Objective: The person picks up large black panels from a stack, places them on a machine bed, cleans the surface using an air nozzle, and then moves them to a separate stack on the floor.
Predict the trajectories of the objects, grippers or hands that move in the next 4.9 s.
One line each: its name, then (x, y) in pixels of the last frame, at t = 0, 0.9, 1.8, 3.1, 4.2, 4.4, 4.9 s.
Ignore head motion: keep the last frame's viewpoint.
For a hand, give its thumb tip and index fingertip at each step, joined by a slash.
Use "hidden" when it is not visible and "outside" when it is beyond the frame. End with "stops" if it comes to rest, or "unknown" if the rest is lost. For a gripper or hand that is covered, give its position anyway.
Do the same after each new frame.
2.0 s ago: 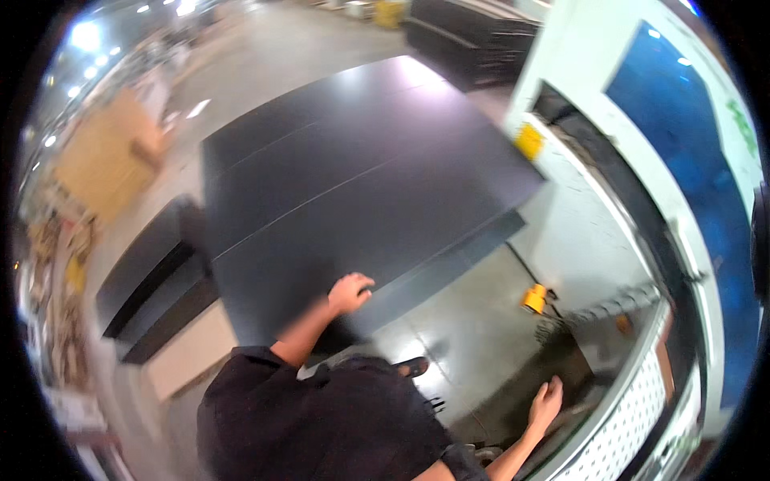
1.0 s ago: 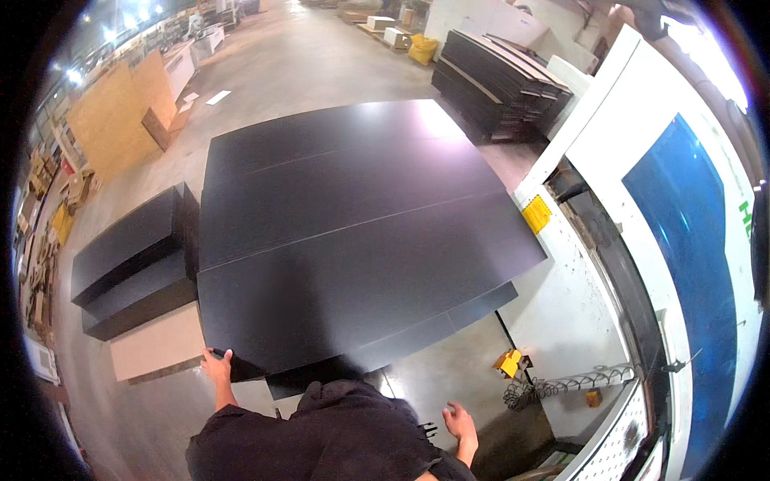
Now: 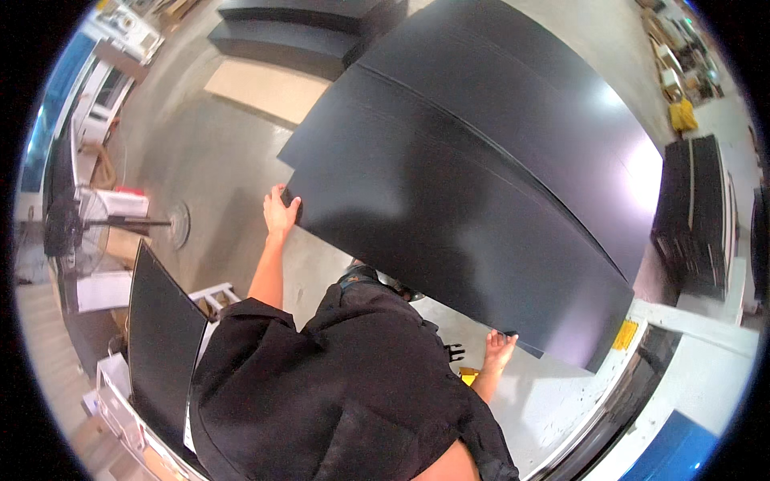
large black panel: (451, 216) (453, 212) (428, 188) (487, 226) (536, 255) stops
left hand: (300, 199)/(283, 186) (301, 203)/(304, 204) (358, 99)/(355, 91) (370, 116)/(366, 93) (501, 261)/(516, 254) (509, 284)/(524, 280) (523, 317)/(536, 308)
right hand: (517, 334)/(506, 330) (536, 331)/(521, 332) (490, 354)/(483, 353) (441, 333)/(436, 330) (439, 404)/(435, 400) (454, 450)/(454, 450) outside

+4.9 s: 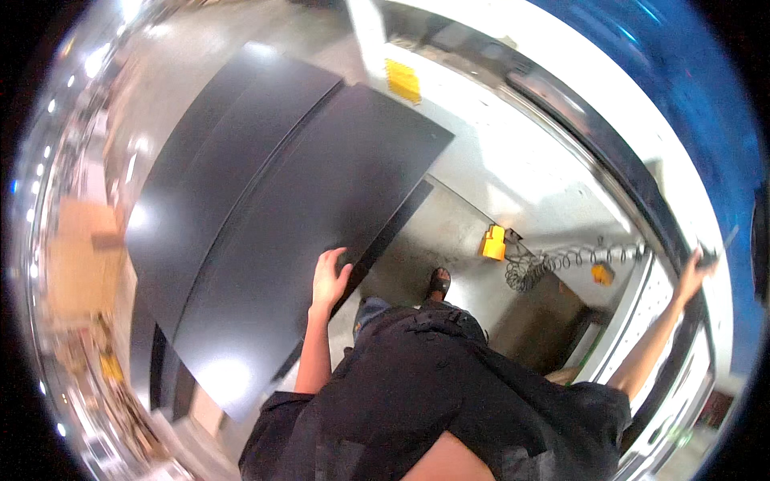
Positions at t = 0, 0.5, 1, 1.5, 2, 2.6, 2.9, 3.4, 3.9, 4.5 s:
black air blow gun with coiled hose: (705, 257) (696, 262) (480, 223) (369, 279) (365, 248) (395, 266) (422, 296) (486, 345) (537, 345) (521, 323)
left hand: (349, 265)/(343, 249) (354, 264)/(350, 253) (339, 261)/(334, 252) (302, 261)/(307, 260) (282, 258)/(293, 261) (330, 248)/(316, 253) (367, 251)/(349, 259) (436, 277)/(422, 278) (513, 347)/(535, 321) (512, 329)/(509, 321)
right hand: (697, 251)/(717, 265) (689, 242)/(685, 234) (472, 228)/(473, 237) (371, 290)/(385, 290) (368, 254)/(380, 264) (390, 267)/(400, 279) (414, 298)/(424, 303) (474, 344)/(480, 347) (527, 342)/(537, 336) (544, 386)/(537, 380)

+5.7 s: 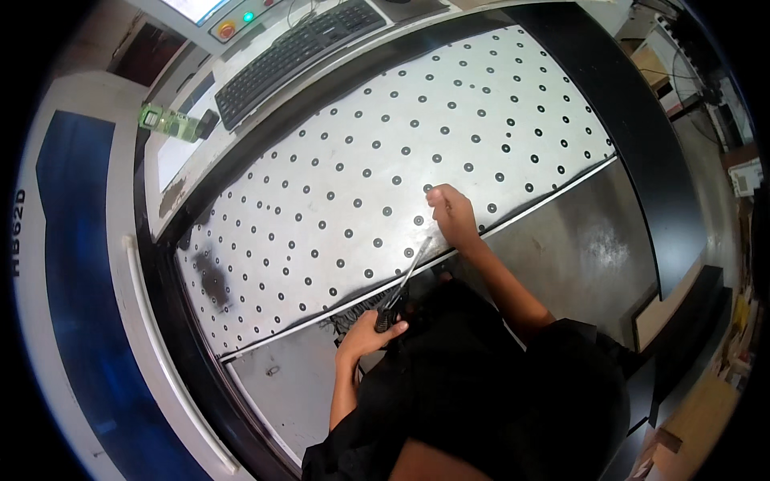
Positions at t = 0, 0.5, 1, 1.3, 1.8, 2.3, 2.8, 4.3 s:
black air blow gun with coiled hose: (389, 313) (379, 307) (328, 308) (287, 333) (289, 344) (278, 365) (292, 356) (481, 203)
left hand: (407, 323)/(393, 325) (392, 322)/(375, 326) (342, 318)/(341, 329) (294, 340)/(315, 354) (280, 353)/(318, 364) (269, 372)/(307, 376) (280, 361)/(312, 368) (481, 203)/(472, 236)
right hand: (434, 192)/(431, 196) (430, 187)/(431, 196) (453, 177)/(447, 191) (462, 176)/(455, 188) (371, 231)/(377, 239) (358, 256)/(353, 241) (358, 261)/(352, 242) (561, 130)/(558, 124)

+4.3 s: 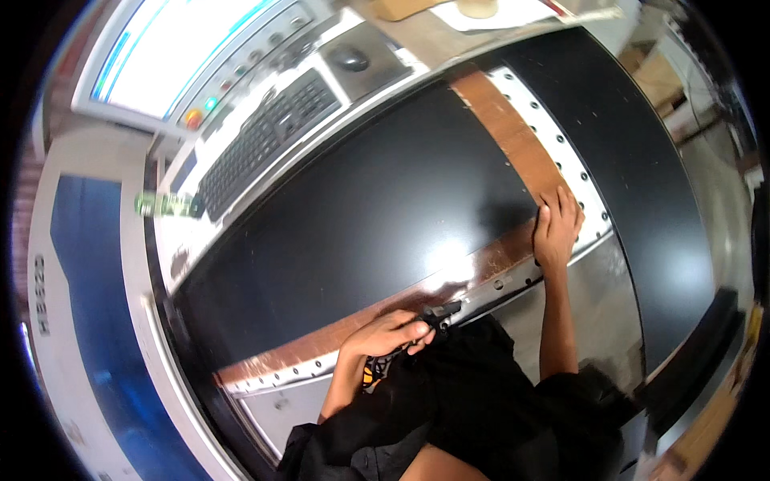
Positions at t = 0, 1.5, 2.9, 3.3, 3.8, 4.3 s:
black air blow gun with coiled hose: (433, 317) (264, 410) (266, 365) (257, 359) (238, 374) (260, 392)
large black panel: (373, 222) (373, 222) (305, 267) (316, 282) (343, 304) (350, 290)
left hand: (427, 325)/(424, 344) (263, 411)/(283, 415) (263, 378)/(279, 379) (257, 367)/(275, 373) (235, 378)/(259, 378) (256, 397)/(279, 400)
right hand: (546, 207)/(546, 195) (309, 294)/(299, 280) (239, 243)/(237, 228) (249, 265)/(240, 250) (267, 283)/(259, 275) (266, 279)/(258, 272)

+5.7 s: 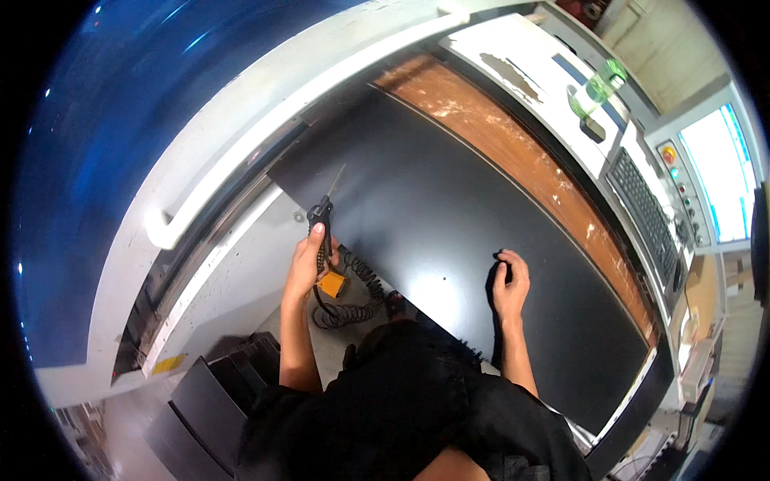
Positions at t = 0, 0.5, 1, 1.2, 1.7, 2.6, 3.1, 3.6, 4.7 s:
black air blow gun with coiled hose: (321, 216) (404, 293) (501, 330) (539, 324) (545, 381) (157, 207) hidden hidden hidden
large black panel: (463, 247) (484, 267) (484, 267) (484, 267) (496, 268) (492, 258) (497, 250) (476, 249) (489, 351)
left hand: (317, 223)/(336, 249) (393, 301)/(392, 310) (491, 332)/(478, 339) (527, 317)/(505, 330) (534, 377)/(509, 378) (177, 167)/(156, 160) (244, 208)/(217, 188) (359, 279)/(382, 274) (421, 403)/(433, 385)
right hand: (504, 263)/(502, 257) (507, 273)/(503, 266) (544, 323)/(542, 316) (574, 352)/(572, 346) (600, 407)/(608, 408) (582, 421)/(586, 428) (580, 423)/(568, 425) (557, 439)/(548, 439) outside

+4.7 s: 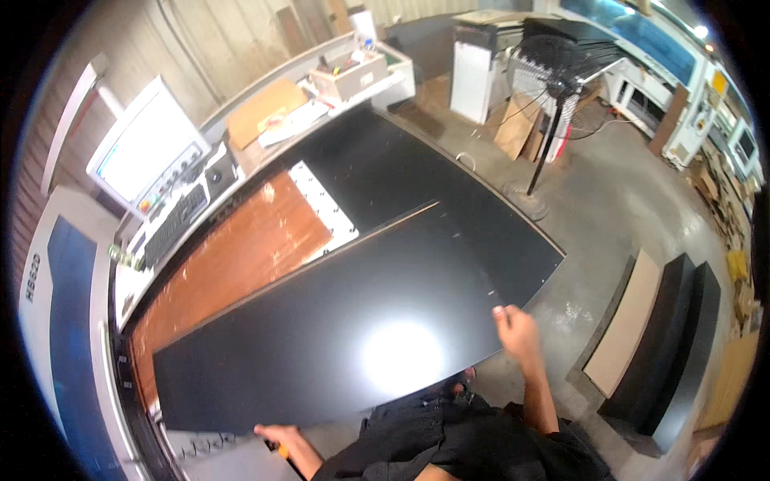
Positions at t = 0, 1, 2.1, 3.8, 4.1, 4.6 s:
large black panel: (349, 331) (451, 280) (442, 233) (415, 203) (387, 201) (387, 201)
left hand: (256, 426)/(266, 411) (421, 341)/(419, 350) (357, 214)/(341, 214) (291, 238)/(285, 237) (237, 308)/(219, 308) (227, 325)/(208, 331)
right hand: (498, 308)/(504, 320) (631, 356)/(625, 372) (560, 336)/(568, 332) (532, 291)/(561, 279) (434, 228)/(438, 215) (341, 229)/(349, 213)

